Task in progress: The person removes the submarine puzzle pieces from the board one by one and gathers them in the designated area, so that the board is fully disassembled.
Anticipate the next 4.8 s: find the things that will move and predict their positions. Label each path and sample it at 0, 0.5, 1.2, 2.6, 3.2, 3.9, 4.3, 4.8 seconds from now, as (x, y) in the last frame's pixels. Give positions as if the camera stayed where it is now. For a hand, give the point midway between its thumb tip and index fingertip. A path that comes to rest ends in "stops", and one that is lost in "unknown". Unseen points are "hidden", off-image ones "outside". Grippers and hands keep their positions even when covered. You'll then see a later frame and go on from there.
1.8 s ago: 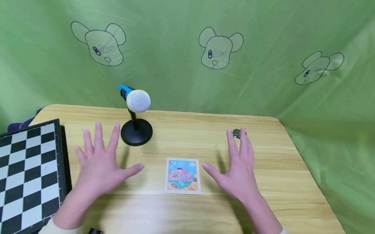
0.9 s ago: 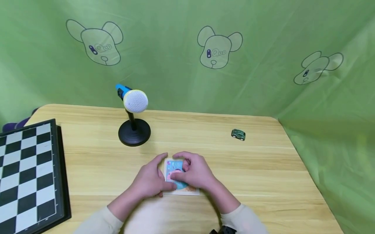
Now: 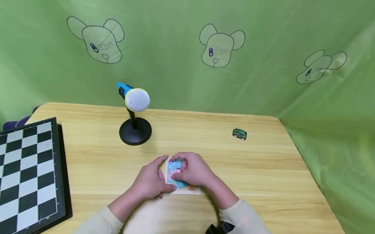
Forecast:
blue puzzle piece with purple marking: (172, 166) (172, 165) (175, 164) (209, 162) (215, 162) stops
right hand: (181, 168) (181, 167) (185, 166) (219, 162) (225, 161) (206, 165) (190, 168) (186, 169)

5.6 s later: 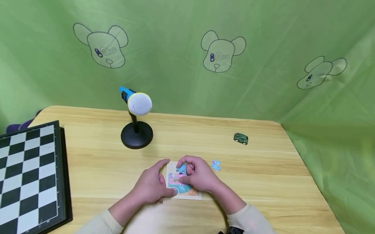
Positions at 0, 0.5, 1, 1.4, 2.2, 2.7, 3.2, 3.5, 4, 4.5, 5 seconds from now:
light blue puzzle edge piece: (182, 170) (182, 170) (182, 171) (183, 171) (211, 167) (224, 166) (232, 168) stops
right hand: (187, 173) (192, 171) (193, 171) (194, 172) (220, 169) (235, 167) (241, 168) (241, 168) (230, 166) (201, 174) (198, 176)

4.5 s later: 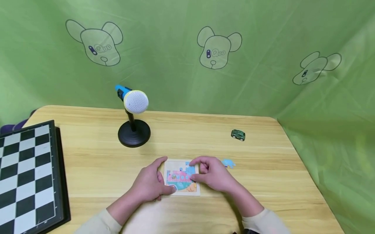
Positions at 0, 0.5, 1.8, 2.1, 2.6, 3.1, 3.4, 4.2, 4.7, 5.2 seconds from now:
blue puzzle corner piece with pale patch: (190, 168) (190, 170) (189, 168) (188, 170) (190, 171) (219, 175) (236, 173) (243, 167) stops
right hand: (199, 171) (196, 173) (198, 170) (198, 171) (200, 173) (228, 176) (244, 175) (251, 167) (241, 166) (207, 169)

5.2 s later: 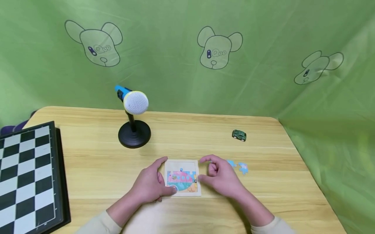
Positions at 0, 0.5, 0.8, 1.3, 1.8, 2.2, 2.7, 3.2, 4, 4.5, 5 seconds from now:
pink puzzle piece with blue edge: (172, 177) (172, 177) (172, 177) (172, 176) (173, 176) (171, 176) (170, 176) (173, 175) (210, 177) (216, 176) (216, 176)
right hand: (207, 169) (188, 175) (185, 177) (186, 177) (187, 178) (185, 178) (181, 177) (185, 176) (220, 178) (226, 177) (218, 174)

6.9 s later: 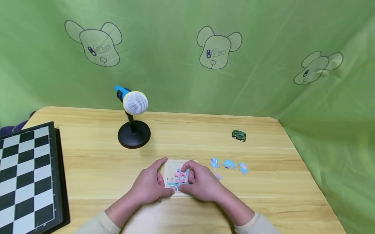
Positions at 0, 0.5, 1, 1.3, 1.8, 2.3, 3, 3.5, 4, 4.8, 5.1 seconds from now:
pink submarine body puzzle piece: (180, 177) (200, 178) (222, 179) (231, 180) stops
blue and pink submarine tail puzzle piece: (191, 177) (191, 177) (191, 177) (191, 177) (191, 177) (191, 177) (190, 176) (191, 176) (189, 177) (191, 179) (207, 175)
right hand: (190, 180) (210, 181) (232, 180) (239, 182) (239, 181) (213, 179) (198, 176) (199, 177) (201, 177) (204, 179) (219, 176)

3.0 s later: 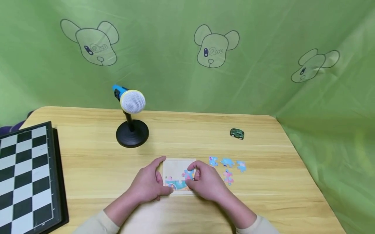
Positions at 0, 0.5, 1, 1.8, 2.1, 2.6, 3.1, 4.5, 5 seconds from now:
blue and pink submarine tail puzzle piece: (189, 175) (189, 175) (187, 176) (190, 177) (205, 174) (233, 176) (244, 179) stops
right hand: (196, 175) (197, 175) (199, 175) (203, 177) (217, 175) (246, 177) (255, 180) (202, 178) (181, 185)

